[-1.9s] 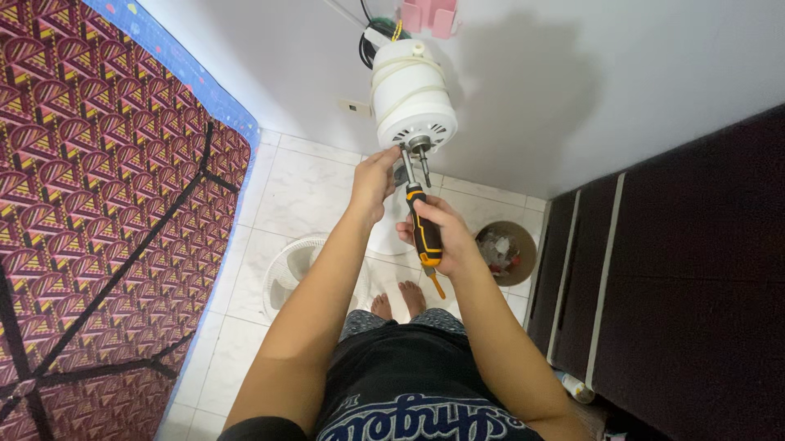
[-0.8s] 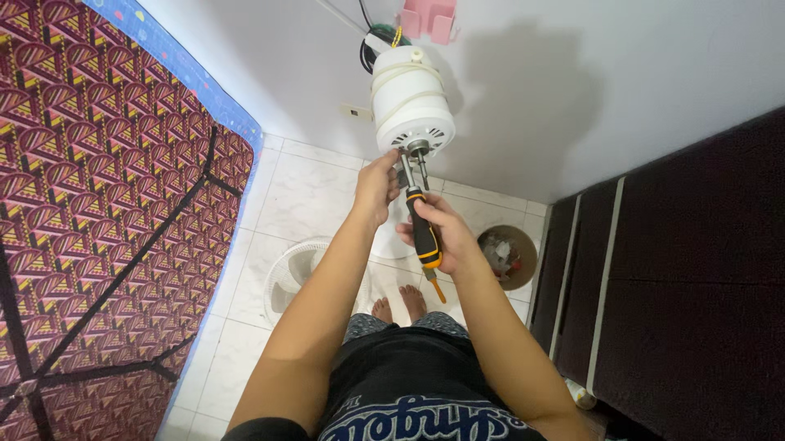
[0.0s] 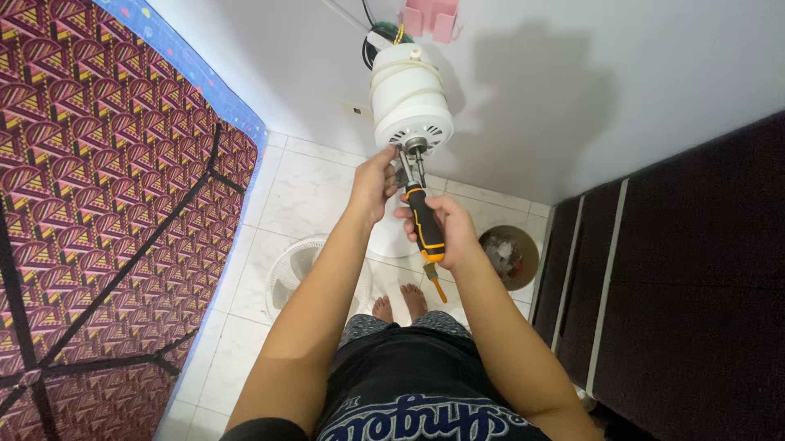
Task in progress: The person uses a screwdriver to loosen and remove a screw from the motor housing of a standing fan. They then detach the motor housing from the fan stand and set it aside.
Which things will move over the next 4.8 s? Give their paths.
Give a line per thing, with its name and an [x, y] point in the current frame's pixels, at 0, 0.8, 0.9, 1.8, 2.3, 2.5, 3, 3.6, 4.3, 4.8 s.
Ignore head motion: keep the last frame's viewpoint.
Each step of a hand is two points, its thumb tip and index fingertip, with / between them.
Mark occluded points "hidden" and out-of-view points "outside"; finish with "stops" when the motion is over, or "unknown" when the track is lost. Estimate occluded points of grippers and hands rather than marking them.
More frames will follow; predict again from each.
right hand: [430, 198]/[407, 196] [419, 197]/[408, 198] [423, 198]/[402, 201] [416, 200]/[406, 200] [423, 203]/[402, 199] [425, 200]/[412, 191] [427, 198]/[402, 204] [420, 207]/[411, 200] stops

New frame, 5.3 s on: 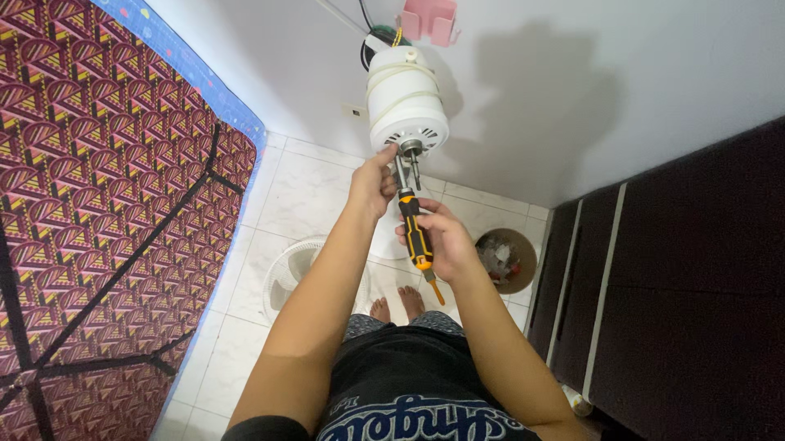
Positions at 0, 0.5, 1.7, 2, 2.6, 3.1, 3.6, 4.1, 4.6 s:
black and orange screwdriver: [413, 222] [415, 222] [417, 225] [420, 232] [425, 234] stops
right hand: [421, 217]/[416, 202] [418, 214]/[403, 212] [408, 234]/[426, 212] [414, 245]/[430, 222] [419, 247]/[434, 225] stops

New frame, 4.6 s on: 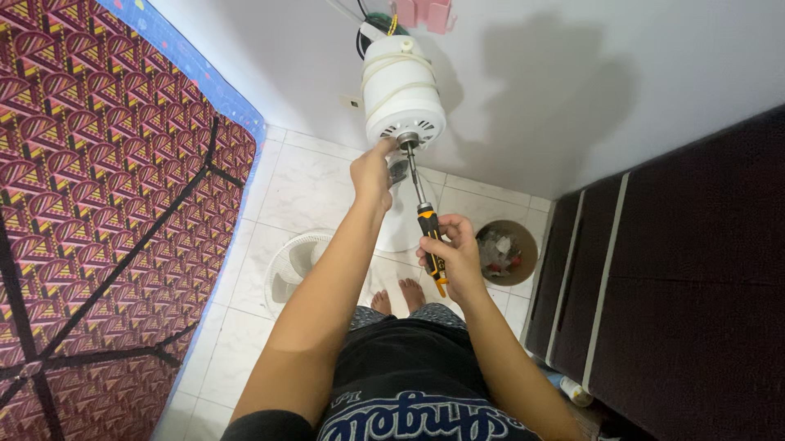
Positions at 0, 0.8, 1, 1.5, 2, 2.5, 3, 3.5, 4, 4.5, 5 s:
black and orange screwdriver: [429, 228] [430, 225] [438, 223] [450, 230] [443, 228] [432, 210] [427, 200] [427, 203] [434, 204] [430, 201] [469, 233]
white standing fan motor head: [404, 92] [404, 92] [404, 92] [404, 92] [404, 92] [424, 86] [426, 93] [416, 91] [409, 83] [413, 76] [423, 102]
small metal screw: hidden [380, 159] [371, 174] [380, 160] [389, 145] hidden hidden hidden hidden hidden hidden
left hand: [392, 141]/[395, 149] [377, 158]/[382, 162] [372, 170]/[380, 168] [392, 161]/[401, 153] [405, 136]/[401, 142] [418, 96]/[406, 69] [410, 93]/[405, 66] [406, 89]/[399, 66] [409, 80]/[397, 60] [423, 89]/[401, 71] [367, 134]/[370, 139]
right hand: [424, 239]/[439, 221] [425, 238]/[438, 220] [435, 234]/[444, 219] [453, 233]/[453, 219] [446, 232]/[446, 219] [430, 216]/[436, 207] [429, 203]/[429, 196] [429, 207]/[427, 199] [435, 212]/[430, 198] [427, 207]/[425, 196] [454, 235]/[457, 226]

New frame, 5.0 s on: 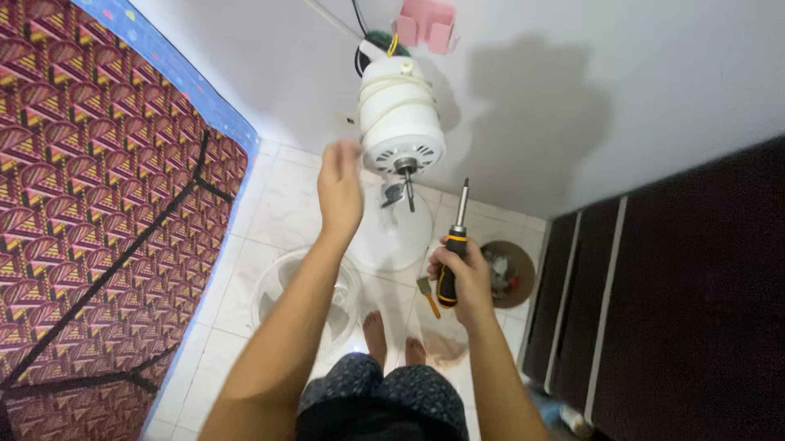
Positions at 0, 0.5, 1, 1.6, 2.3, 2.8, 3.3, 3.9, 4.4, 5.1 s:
black and orange screwdriver: [455, 249] [466, 293] [454, 292] [445, 279] [436, 283] [439, 279] [438, 285] [464, 246] [465, 234] [473, 219]
white standing fan motor head: [400, 116] [400, 116] [400, 116] [400, 116] [400, 116] [400, 116] [400, 116] [400, 116] [429, 138] [442, 147]
left hand: [351, 152]/[356, 157] [363, 268]/[366, 270] [382, 285]/[385, 279] [415, 271]/[415, 269] [418, 267]/[421, 266] [416, 253]/[423, 249] [404, 256]/[410, 248] [398, 221]/[394, 211] [412, 200]/[406, 149] [425, 197]/[433, 168]
right hand: [440, 252]/[443, 242] [450, 297]/[458, 289] [445, 297]/[451, 291] [441, 285]/[447, 283] [433, 284]/[435, 285] [436, 279]/[439, 279] [430, 285]/[434, 286] [452, 243]/[455, 243] [446, 224]/[453, 222] [446, 218]/[459, 216]

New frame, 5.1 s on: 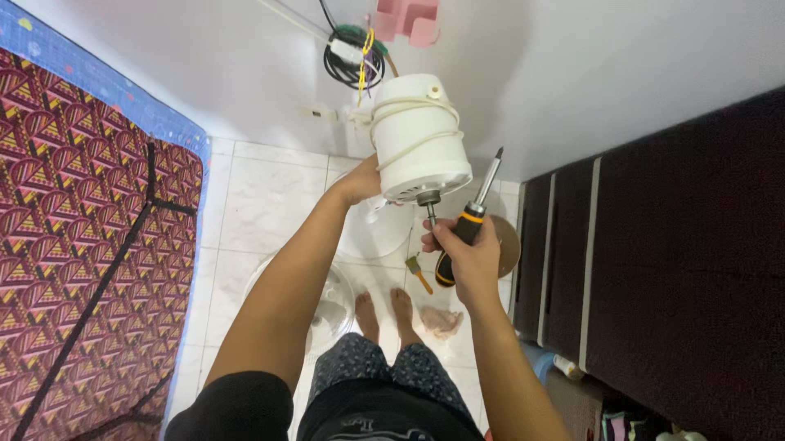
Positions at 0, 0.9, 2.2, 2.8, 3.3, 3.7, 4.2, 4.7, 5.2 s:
black and orange screwdriver: [469, 223] [534, 213] [547, 124] [531, 180] [495, 170] [490, 153] [469, 143] [479, 146] [491, 145]
white standing fan motor head: [420, 138] [441, 134] [400, 164] [422, 156] [427, 147] [423, 148] [424, 143] [433, 146] [437, 146]
cream power cord: [417, 135] [417, 135] [417, 135] [417, 135] [386, 165] [382, 159] [391, 146] [341, 126] [332, 103]
left hand: [404, 194]/[408, 159] [441, 196]/[435, 167] [442, 196]/[428, 184] [420, 224]/[386, 224] [403, 211]/[391, 211] [396, 215]/[390, 210] [415, 190]/[405, 187] [364, 151]/[367, 145] [334, 134]/[341, 128]
right hand: [439, 225]/[452, 220] [498, 226]/[518, 211] [519, 138]/[532, 127] [500, 184]/[517, 166] [466, 187]/[488, 176] [463, 171]/[489, 159] [459, 163]/[477, 150] [466, 164]/[487, 150] [473, 163]/[493, 151]

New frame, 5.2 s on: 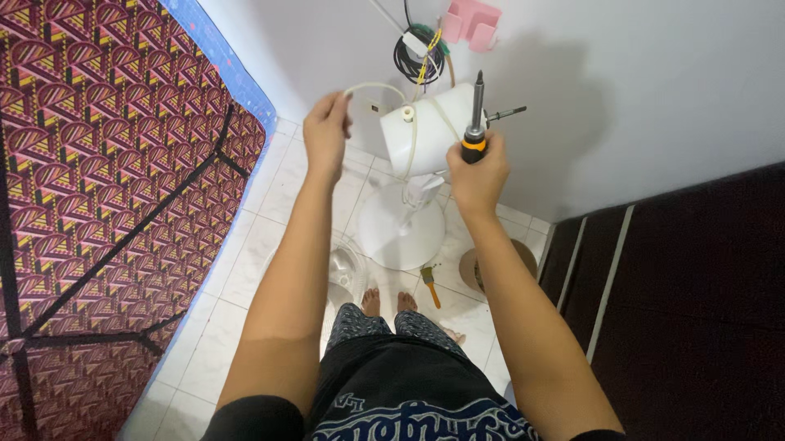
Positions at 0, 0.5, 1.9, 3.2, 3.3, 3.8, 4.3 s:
black and orange screwdriver: [475, 132] [480, 130] [469, 131] [476, 164] [501, 158] [490, 169] [485, 177]
cream power cord: [358, 88] [372, 232] [379, 142] [369, 152] [370, 167] [343, 138] hidden
left hand: [344, 96]/[352, 96] [373, 224]/[377, 223] [372, 107]/[376, 108] [372, 162]/[370, 153] [370, 165]/[371, 159] [358, 164]/[365, 171] [365, 149]/[374, 151]
right hand: [456, 146]/[476, 139] [462, 142]/[480, 135] [454, 146]/[473, 139] [456, 169]/[471, 171] [479, 164]/[493, 165] [468, 169]/[479, 169] [462, 178]/[474, 174]

